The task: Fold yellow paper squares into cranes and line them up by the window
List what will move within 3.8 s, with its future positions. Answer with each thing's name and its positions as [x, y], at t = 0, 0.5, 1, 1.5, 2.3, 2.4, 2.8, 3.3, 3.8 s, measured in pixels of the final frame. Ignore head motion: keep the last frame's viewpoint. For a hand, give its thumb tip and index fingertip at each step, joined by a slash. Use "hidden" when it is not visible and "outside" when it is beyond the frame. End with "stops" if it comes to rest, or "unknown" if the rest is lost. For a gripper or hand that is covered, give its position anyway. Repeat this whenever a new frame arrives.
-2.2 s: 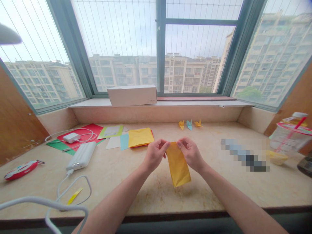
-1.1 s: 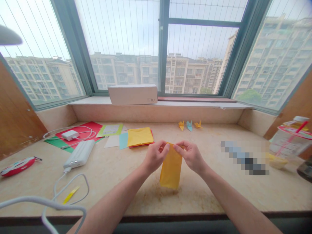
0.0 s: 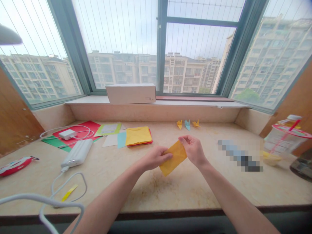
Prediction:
yellow origami paper: [174, 158] [172, 135] [177, 148] [169, 135] [167, 140] [167, 140] [168, 139] [171, 141] [171, 149]
left hand: [175, 157]/[171, 163] [169, 142]/[169, 146] [177, 155]/[176, 160] [169, 143]/[168, 150] [168, 143]/[170, 144] [168, 142]/[170, 144] [165, 139]/[167, 142] [162, 137]/[161, 140] [166, 146]/[166, 145]
right hand: [180, 137]/[179, 141] [180, 136]/[172, 137] [183, 133]/[179, 138] [172, 143]/[171, 147] [180, 136]/[179, 139] [182, 135]/[180, 138] [178, 139]/[176, 139] [179, 141]/[177, 143] [178, 142]/[176, 143]

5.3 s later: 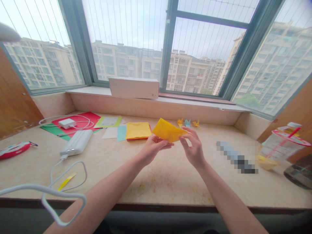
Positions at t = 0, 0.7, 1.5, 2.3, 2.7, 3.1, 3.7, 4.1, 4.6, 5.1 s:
yellow origami paper: [168, 131] [165, 135] [169, 135] [166, 132] [165, 131] [179, 134] [167, 136] [171, 136] [174, 135] [167, 132]
left hand: [170, 142]/[171, 138] [171, 141]/[172, 140] [174, 144]/[177, 143] [172, 140]/[172, 144] [170, 139]/[170, 144] [165, 135]/[177, 139] [164, 135]/[161, 134] [173, 142]/[172, 141] [174, 143]/[175, 143] [168, 137]/[170, 138]
right hand: [181, 139]/[179, 140] [174, 148]/[171, 147] [178, 139]/[178, 135] [178, 138]/[177, 135] [179, 137]/[176, 139] [181, 136]/[178, 136] [170, 150]/[166, 146] [175, 142]/[174, 143] [178, 137]/[180, 131] [178, 137]/[176, 136]

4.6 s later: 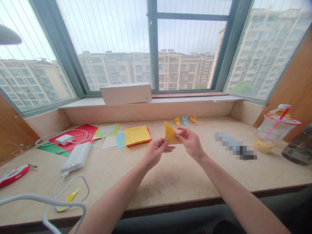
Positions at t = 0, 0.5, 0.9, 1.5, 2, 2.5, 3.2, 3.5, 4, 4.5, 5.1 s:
yellow origami paper: [171, 135] [164, 133] [164, 132] [164, 133] [162, 134] [168, 139] [166, 142] [166, 141] [168, 141] stops
left hand: [171, 142]/[173, 142] [166, 137]/[168, 138] [164, 137]/[167, 137] [166, 138]/[168, 138] [162, 135]/[165, 136] [167, 139]/[167, 142] [168, 140]/[168, 141] [170, 143]/[169, 142] [168, 141]/[167, 140] [171, 145]/[169, 137] [167, 146]/[169, 137]
right hand: [175, 136]/[177, 130] [175, 136]/[174, 136] [178, 134]/[175, 136] [176, 136]/[174, 136] [171, 141]/[167, 143] [175, 141]/[168, 137] [168, 147]/[166, 139] [168, 146]/[167, 138] [170, 145]/[168, 137] [172, 146]/[168, 137] [171, 145]/[169, 140]

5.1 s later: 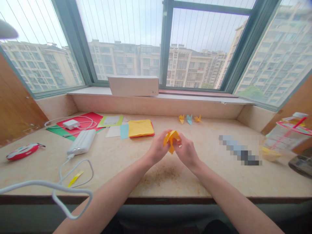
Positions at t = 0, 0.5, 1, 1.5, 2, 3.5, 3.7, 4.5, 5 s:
yellow origami paper: [172, 139] [173, 139] [172, 142] [171, 144] [170, 142] [171, 139] [172, 139] [169, 133] [172, 138]
left hand: [170, 142]/[173, 132] [167, 140]/[174, 131] [171, 133]/[173, 138] [169, 132]/[170, 138] [168, 132]/[167, 136] [171, 135]/[172, 140] [173, 138]/[172, 140] [170, 134]/[171, 134] [172, 138]/[171, 145]
right hand: [174, 140]/[172, 136] [178, 135]/[177, 134] [178, 139]/[173, 138] [178, 140]/[172, 139] [179, 138]/[173, 134] [174, 138]/[171, 142] [175, 138]/[171, 139] [177, 134]/[172, 139] [176, 135]/[172, 137]

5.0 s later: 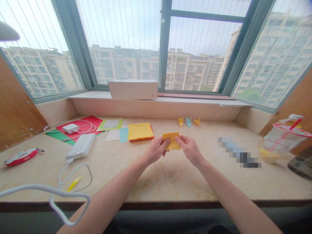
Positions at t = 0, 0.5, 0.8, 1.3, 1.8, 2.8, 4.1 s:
yellow origami paper: [171, 141] [175, 145] [171, 137] [168, 135] [169, 138] [170, 142] [175, 136]
left hand: [172, 141]/[171, 148] [173, 142]/[171, 150] [170, 137]/[168, 145] [167, 135]/[163, 142] [168, 138]/[165, 145] [170, 140]/[169, 148] [170, 140]/[171, 144]
right hand: [175, 138]/[172, 140] [179, 135]/[174, 143] [176, 138]/[172, 143] [177, 142]/[173, 135] [174, 149]/[170, 146] [176, 145]/[173, 147] [180, 136]/[181, 130]

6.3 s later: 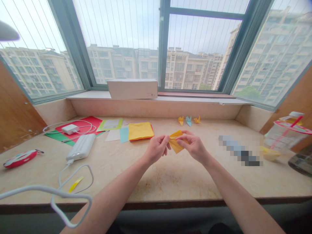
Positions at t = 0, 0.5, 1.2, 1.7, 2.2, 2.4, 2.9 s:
left hand: [169, 136]/[169, 148] [170, 138]/[170, 147] [174, 144]/[175, 144] [176, 142]/[172, 136] [175, 142]/[174, 136] [176, 143]/[173, 140] [175, 144]/[169, 146]
right hand: [177, 142]/[175, 141] [179, 139]/[179, 137] [180, 138]/[180, 138] [180, 137]/[182, 128] [179, 138]/[177, 134] [179, 138]/[176, 136] [177, 140]/[175, 136]

